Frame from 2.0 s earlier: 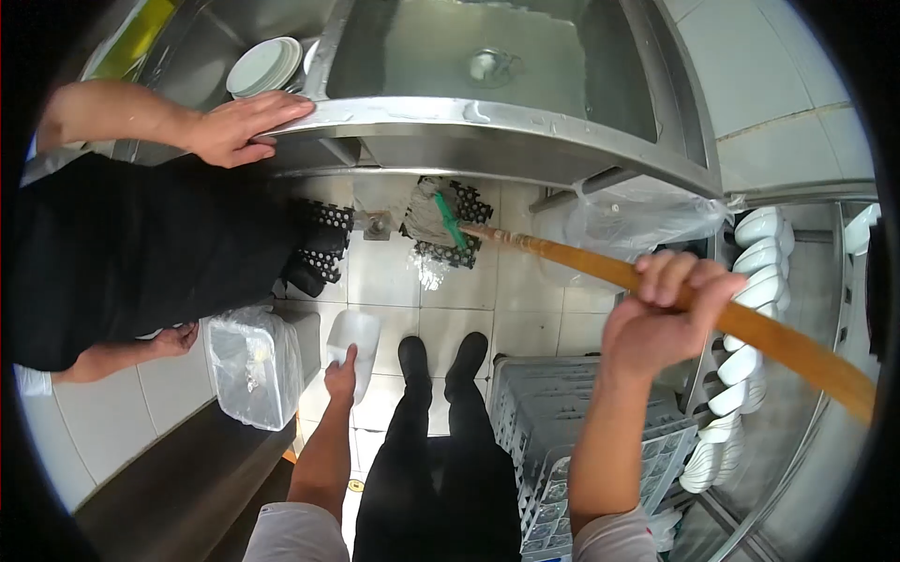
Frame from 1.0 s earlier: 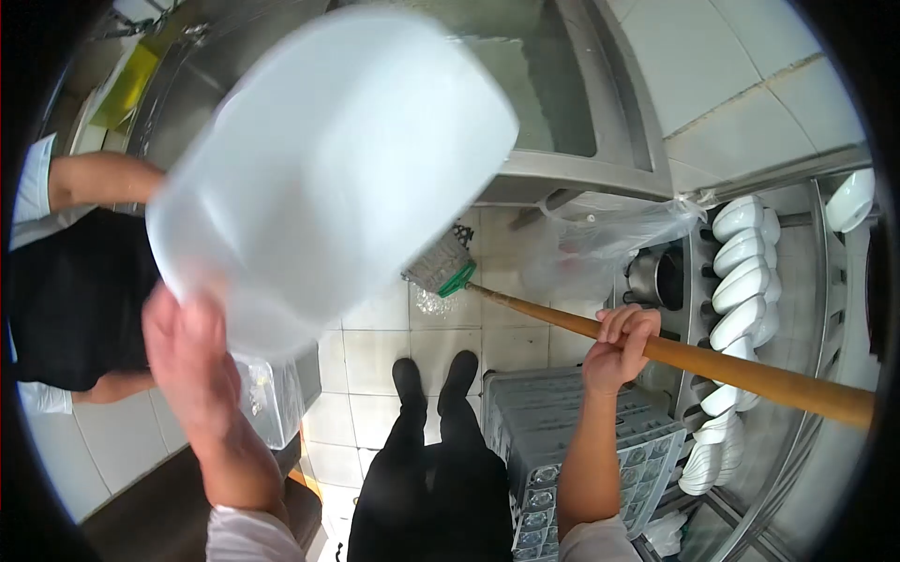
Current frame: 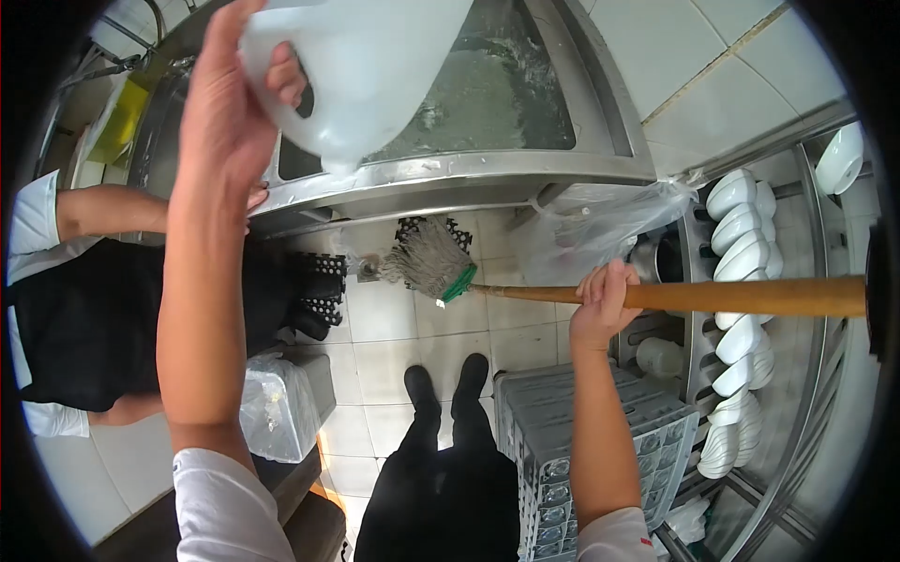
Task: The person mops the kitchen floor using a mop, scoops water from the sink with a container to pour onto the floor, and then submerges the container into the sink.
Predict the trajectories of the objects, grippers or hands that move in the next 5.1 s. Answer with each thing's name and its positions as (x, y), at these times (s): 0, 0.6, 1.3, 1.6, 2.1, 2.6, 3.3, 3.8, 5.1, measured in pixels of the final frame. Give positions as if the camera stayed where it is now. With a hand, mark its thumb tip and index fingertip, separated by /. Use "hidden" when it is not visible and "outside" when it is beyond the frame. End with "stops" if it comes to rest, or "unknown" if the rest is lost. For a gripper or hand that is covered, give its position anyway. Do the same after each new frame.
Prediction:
mop with wooden handle: (565, 295) (520, 287) (470, 286) (469, 284) (462, 277) (467, 276) (549, 284) (497, 204) (210, 497)
white cut plastic jug scoop: (352, 67) (394, 316) (409, 331) (401, 317) (399, 291) (384, 301) (381, 307) (409, 31) (409, 31)
left hand: (253, 1)/(284, 24) (368, 335)/(371, 339) (399, 336)/(394, 341) (394, 321)/(388, 328) (392, 292)/(384, 299) (382, 300)/(369, 308) (383, 319)/(368, 322) (457, 114)/(424, 65) unknown
right hand: (619, 261)/(607, 291) (567, 241)/(561, 276) (548, 280)/(534, 308) (542, 274)/(529, 303) (530, 271)/(523, 296) (541, 271)/(533, 298) (551, 250)/(549, 273) (500, 246)/(507, 259) (225, 455)/(209, 440)

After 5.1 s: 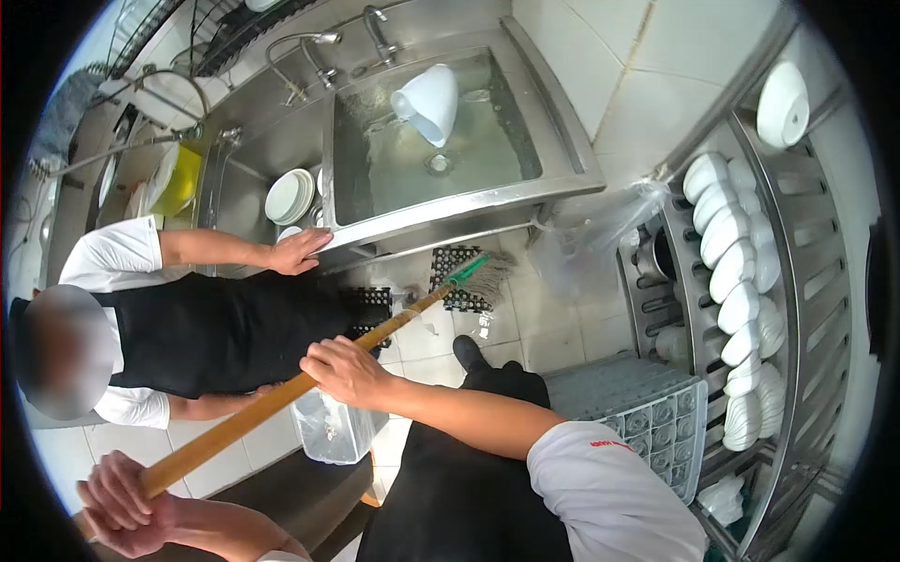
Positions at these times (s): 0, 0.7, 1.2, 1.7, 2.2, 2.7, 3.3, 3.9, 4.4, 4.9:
mop with wooden handle: (316, 374) (319, 367) (321, 307) (322, 285) (328, 278) (331, 275) (338, 303) (335, 334) (326, 334) (338, 359)
left hand: (90, 508)/(114, 523) (190, 447)/(209, 462) (180, 350)/(198, 362) (164, 316)/(191, 351) (197, 311)/(227, 340) (224, 283)/(241, 325) (251, 298)/(276, 318) (244, 347)/(269, 373) (231, 368)/(255, 377) (251, 396)/(281, 406)
right hand: (316, 381)/(309, 367) (341, 378)/(330, 368) (334, 343)/(353, 335) (332, 316)/(347, 306) (326, 304)/(348, 299) (328, 298)/(355, 304) (364, 337)/(372, 328) (366, 362)/(366, 345) (349, 357)/(362, 347) (361, 371)/(373, 360)

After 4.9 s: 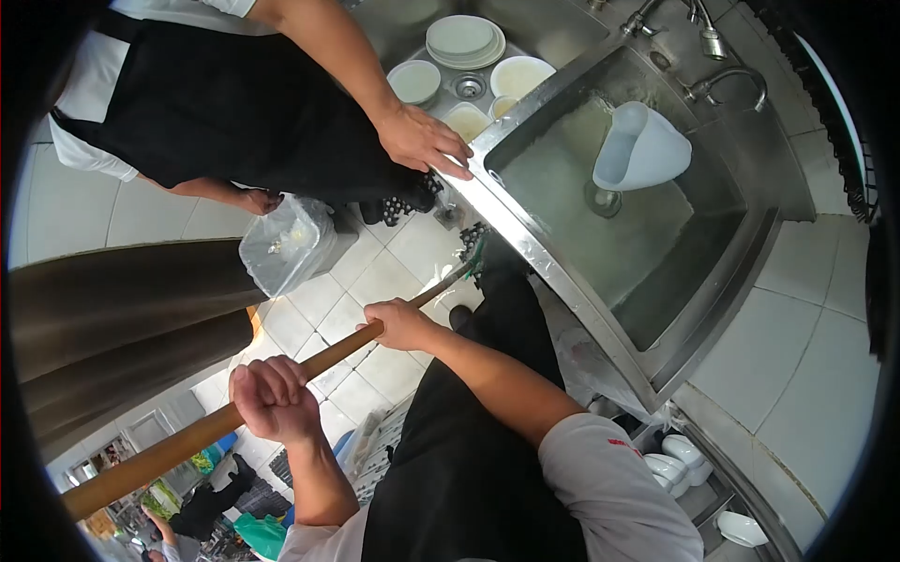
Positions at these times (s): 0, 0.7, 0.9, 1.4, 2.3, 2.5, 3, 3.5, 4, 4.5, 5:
mop with wooden handle: (354, 340) (365, 282) (352, 312) (334, 331) (312, 328) (309, 327) (289, 321) (141, 542) hidden hidden hidden
left hand: (237, 371)/(268, 403) (232, 290)/(259, 325) (232, 329)/(260, 360) (199, 371)/(216, 390) (200, 355)/(220, 376) (199, 357)/(219, 377) (281, 287)/(301, 313) unknown
right hand: (358, 328)/(378, 325) (371, 298)/(378, 293) (368, 315)/(375, 304) (516, 190)/(516, 183) (540, 157)/(561, 147) (495, 238)/(513, 210) (495, 240)/(507, 207) stops

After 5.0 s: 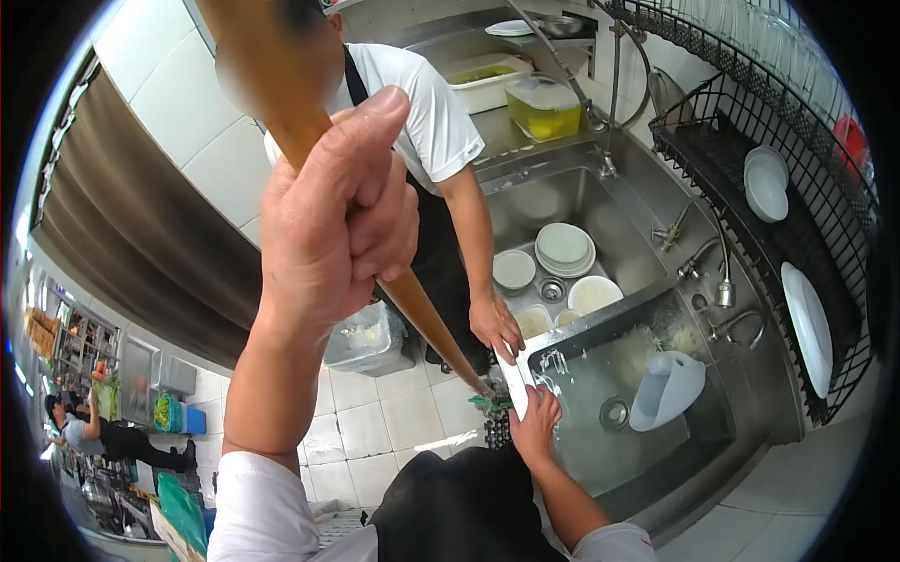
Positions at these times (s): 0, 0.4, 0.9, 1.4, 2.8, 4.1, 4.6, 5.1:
mop with wooden handle: (408, 295) (429, 275) (479, 292) (458, 303) (334, 319) (365, 145) (381, 152) (413, 148)
left hand: (360, 99)/(337, 199) (372, 105)/(354, 197) (368, 98)/(370, 188) (344, 108)/(347, 199) (285, 200)/(307, 262) (363, 115)/(366, 131) (376, 114)/(376, 126) (427, 123)/(404, 116)
right hand: (515, 412)/(531, 387) (516, 414)/(531, 388) (515, 413)/(531, 387) (516, 409)/(536, 387) (445, 376)/(439, 339) (500, 381)/(518, 358) stops

